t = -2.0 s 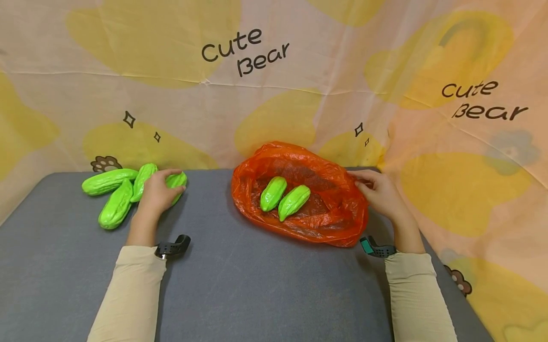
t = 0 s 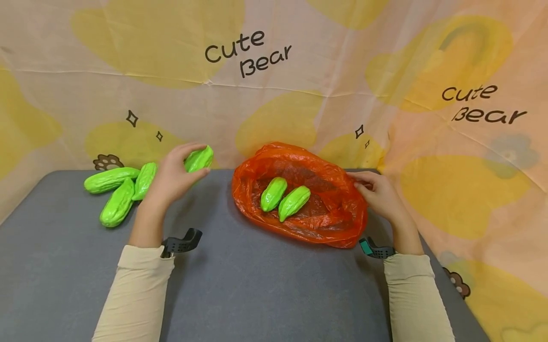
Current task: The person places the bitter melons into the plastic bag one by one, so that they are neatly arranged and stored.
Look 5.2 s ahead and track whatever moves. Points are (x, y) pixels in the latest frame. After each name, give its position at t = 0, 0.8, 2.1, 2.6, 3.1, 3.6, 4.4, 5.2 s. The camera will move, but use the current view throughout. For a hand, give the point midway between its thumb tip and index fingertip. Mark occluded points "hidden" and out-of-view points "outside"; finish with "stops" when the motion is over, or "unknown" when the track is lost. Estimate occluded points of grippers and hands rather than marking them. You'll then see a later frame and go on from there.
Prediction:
green bitter melon: (197, 162) (251, 157) (276, 174) (278, 177) (281, 181) (280, 181) (285, 184) (286, 188)
left hand: (203, 158) (257, 151) (282, 168) (284, 171) (288, 176) (287, 177) (292, 181) (294, 183)

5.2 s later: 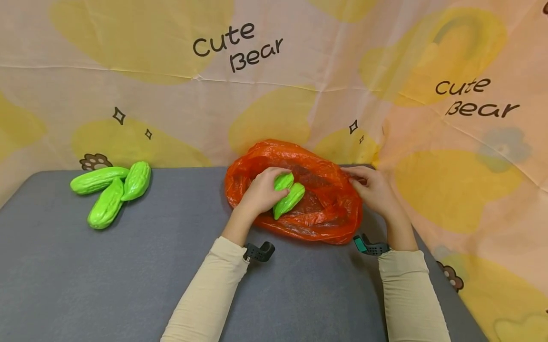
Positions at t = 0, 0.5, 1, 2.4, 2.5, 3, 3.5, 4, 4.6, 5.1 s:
left hand: (287, 180) (287, 181) (286, 177) (211, 154) (208, 154) (172, 155) (153, 161) (145, 167) (144, 172) (148, 170)

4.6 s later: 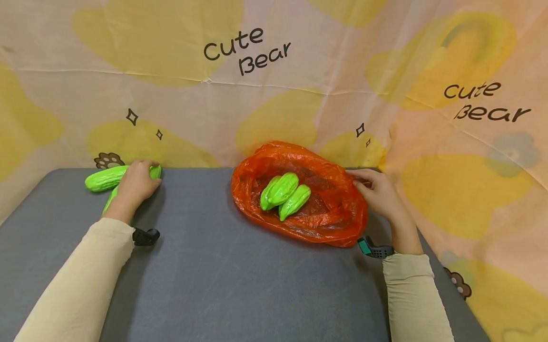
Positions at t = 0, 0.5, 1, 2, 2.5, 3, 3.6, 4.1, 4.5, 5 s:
green bitter melon: (147, 178) (151, 174) (176, 161) (248, 168) (276, 180) (297, 189) (307, 197) (309, 202) (307, 206) (307, 208)
left hand: (154, 172) (158, 169) (181, 158) (251, 168) (281, 181) (302, 189) (315, 201) (317, 205) (317, 207) (317, 209)

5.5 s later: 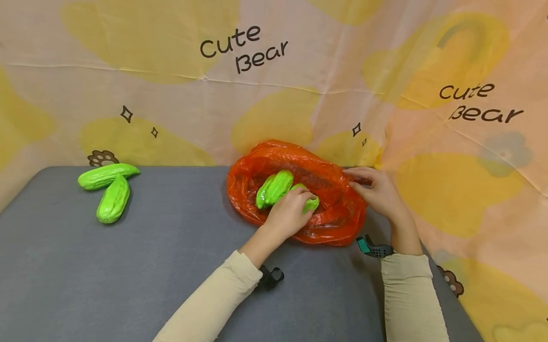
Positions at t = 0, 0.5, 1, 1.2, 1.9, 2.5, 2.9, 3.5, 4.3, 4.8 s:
left hand: (313, 206) (291, 203) (254, 193) (241, 188) (188, 172) (157, 170) (149, 174) (130, 176) (116, 184) (117, 187)

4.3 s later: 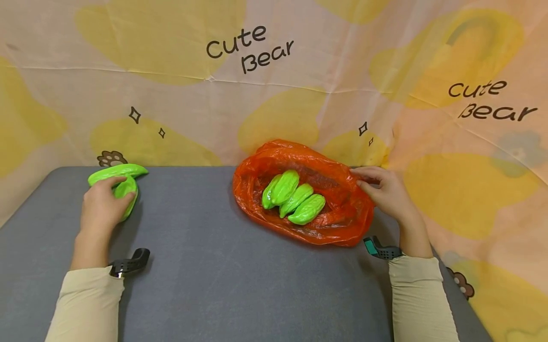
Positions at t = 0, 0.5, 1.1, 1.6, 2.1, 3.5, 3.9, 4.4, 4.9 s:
green bitter melon: (122, 199) (124, 197) (126, 193) (139, 177) (172, 165) (289, 180) (305, 186) (310, 193) (309, 196)
left hand: (124, 184) (126, 187) (128, 182) (142, 170) (177, 158) (293, 177) (308, 186) (316, 194) (315, 196)

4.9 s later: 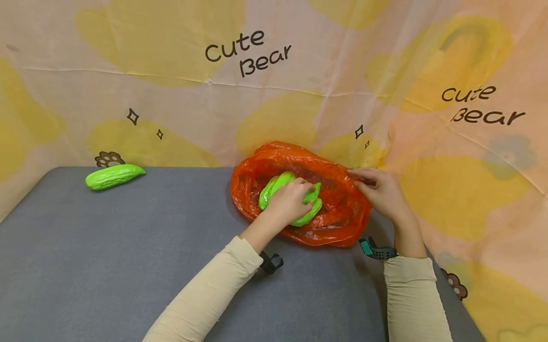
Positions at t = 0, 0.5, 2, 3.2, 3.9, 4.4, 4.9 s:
left hand: (311, 197) (310, 197) (260, 176) (173, 153) (132, 159) (125, 166) (128, 175)

